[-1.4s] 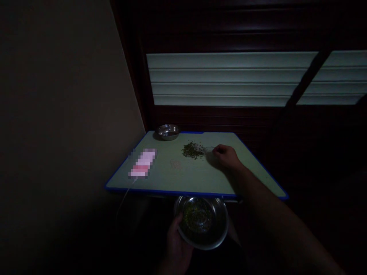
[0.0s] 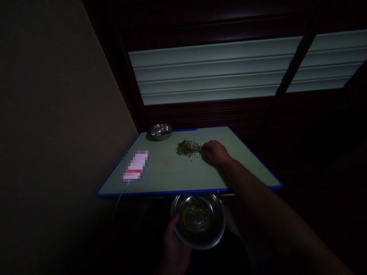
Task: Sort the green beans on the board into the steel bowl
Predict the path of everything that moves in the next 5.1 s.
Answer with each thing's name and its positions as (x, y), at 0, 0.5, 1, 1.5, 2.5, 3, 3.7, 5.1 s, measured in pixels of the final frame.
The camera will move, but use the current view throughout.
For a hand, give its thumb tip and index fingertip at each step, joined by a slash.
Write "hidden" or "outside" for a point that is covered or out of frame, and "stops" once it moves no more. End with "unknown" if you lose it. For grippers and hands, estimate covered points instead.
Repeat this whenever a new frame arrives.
clear plastic protractor: (198, 149) (196, 149) (195, 149) (196, 151) (200, 155) (200, 155) (199, 154) (198, 157)
right hand: (204, 150)/(202, 150) (203, 150)/(201, 150) (201, 151)/(198, 150) (202, 152)/(199, 152) (208, 156)/(205, 157) (206, 156)/(205, 158) (205, 154)/(203, 156) (203, 158)/(202, 156)

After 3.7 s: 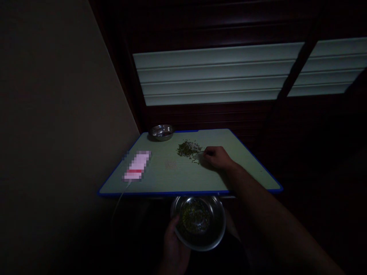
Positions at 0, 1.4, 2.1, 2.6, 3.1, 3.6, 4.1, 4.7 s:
clear plastic protractor: (200, 156) (198, 159) (201, 166) (195, 174) (191, 184) (192, 187) (200, 153) (191, 151)
right hand: (205, 156)/(204, 157) (203, 159)/(203, 157) (203, 165)/(206, 163) (194, 173)/(198, 171) (191, 183)/(192, 180) (193, 183)/(194, 181) (205, 154)/(204, 154) (195, 151)/(193, 151)

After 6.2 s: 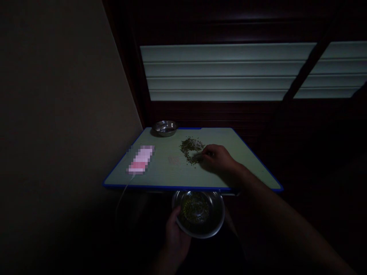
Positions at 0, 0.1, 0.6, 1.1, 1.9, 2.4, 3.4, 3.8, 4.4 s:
right hand: (204, 156)/(202, 156) (203, 157)/(201, 157) (209, 151)/(206, 152) (211, 153)/(209, 153) (203, 159)/(202, 158) stops

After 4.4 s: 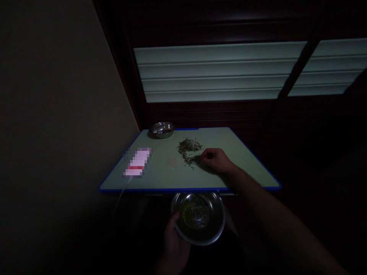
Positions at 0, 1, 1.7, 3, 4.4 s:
right hand: (201, 160)/(201, 160) (200, 160)/(199, 159) (200, 160)/(199, 159) (199, 160)/(198, 160) (197, 160)/(194, 159)

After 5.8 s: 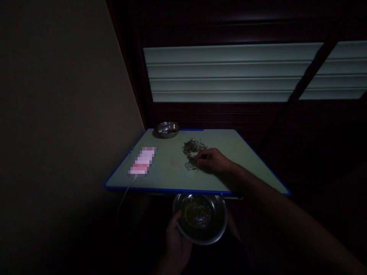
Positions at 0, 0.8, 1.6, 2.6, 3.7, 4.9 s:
clear plastic protractor: (193, 162) (194, 170) (200, 169) (197, 184) (204, 158) (202, 161)
right hand: (197, 163)/(195, 162) (196, 169)/(197, 168) (199, 168)/(201, 169) (197, 184)/(198, 183) (208, 158)/(207, 159) (203, 163)/(204, 164)

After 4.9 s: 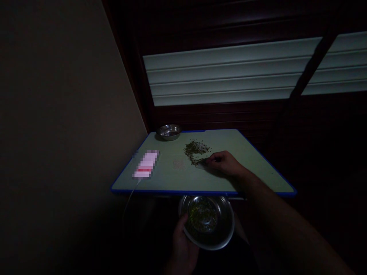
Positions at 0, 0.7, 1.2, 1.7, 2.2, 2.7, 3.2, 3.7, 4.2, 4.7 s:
right hand: (206, 164)/(207, 165) (209, 160)/(208, 162) (209, 161)/(207, 163) (211, 162)/(210, 163) (211, 162)/(211, 163) (213, 161)/(213, 163) (212, 160)/(213, 162) (212, 162)/(212, 163) stops

